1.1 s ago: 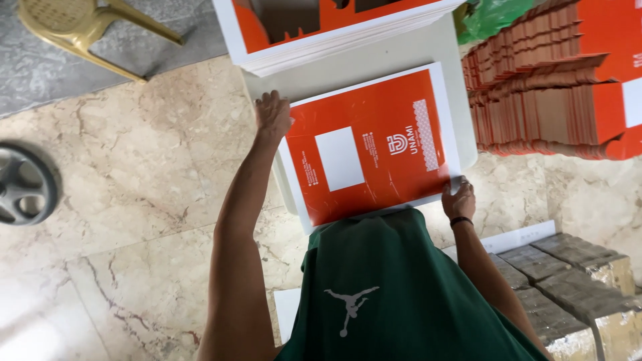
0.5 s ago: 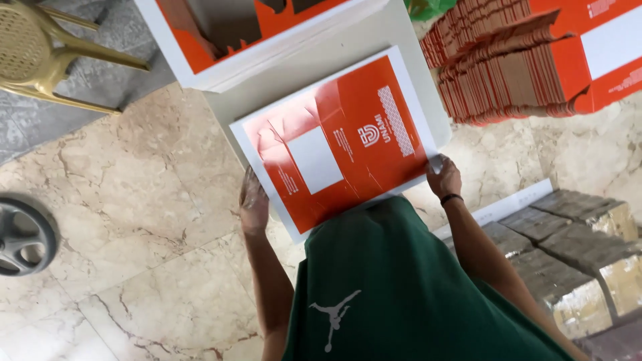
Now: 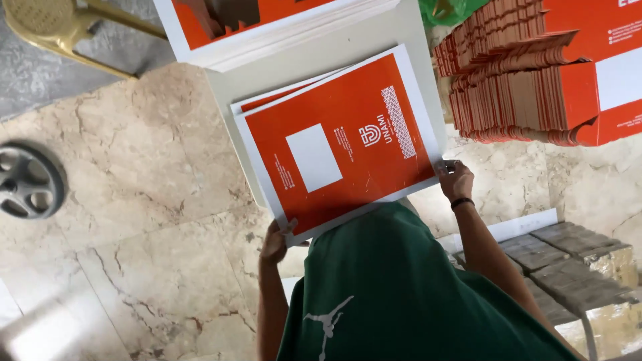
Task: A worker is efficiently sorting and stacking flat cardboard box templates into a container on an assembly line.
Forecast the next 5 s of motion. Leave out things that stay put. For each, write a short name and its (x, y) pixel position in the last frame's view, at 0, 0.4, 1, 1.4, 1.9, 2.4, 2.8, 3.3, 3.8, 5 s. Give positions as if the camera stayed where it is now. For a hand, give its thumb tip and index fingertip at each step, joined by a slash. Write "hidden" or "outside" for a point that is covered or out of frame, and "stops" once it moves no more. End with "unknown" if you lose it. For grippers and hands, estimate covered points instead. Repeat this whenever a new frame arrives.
bunch of orange UNAMI die-cut cardboard sheets: (339, 146) (339, 148) (327, 145) (328, 145) (334, 146) (334, 149) (330, 151) (334, 161) (343, 165) (340, 165)
left hand: (298, 218)/(293, 211) (285, 223)/(270, 217) (405, 150)/(366, 119) (386, 154)/(373, 112) (378, 152)/(380, 111) (351, 123)/(360, 96) (307, 124)/(294, 97) (350, 210)/(368, 170) (351, 193)/(374, 164) (301, 226)/(315, 181)
right hand: (439, 169)/(443, 166) (429, 171)/(430, 176) (405, 173)/(405, 175) (411, 160)/(413, 165) (374, 78)/(405, 81) (419, 162)/(420, 167) (387, 207)/(378, 213) (372, 208)/(364, 213) (372, 209)/(378, 232) (329, 227)/(324, 226)

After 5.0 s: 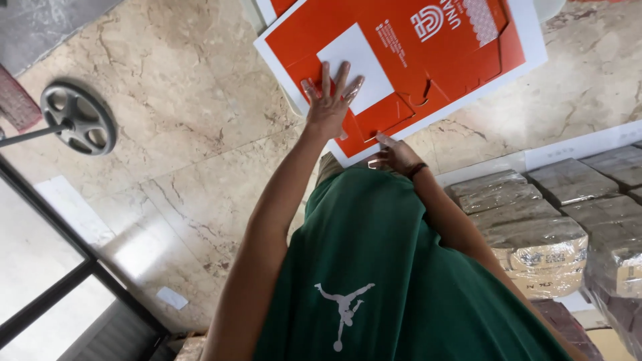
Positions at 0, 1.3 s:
left hand: (345, 136)/(360, 75) (348, 74)/(344, 33)
right hand: (379, 134)/(372, 135) (344, 154)/(354, 153)

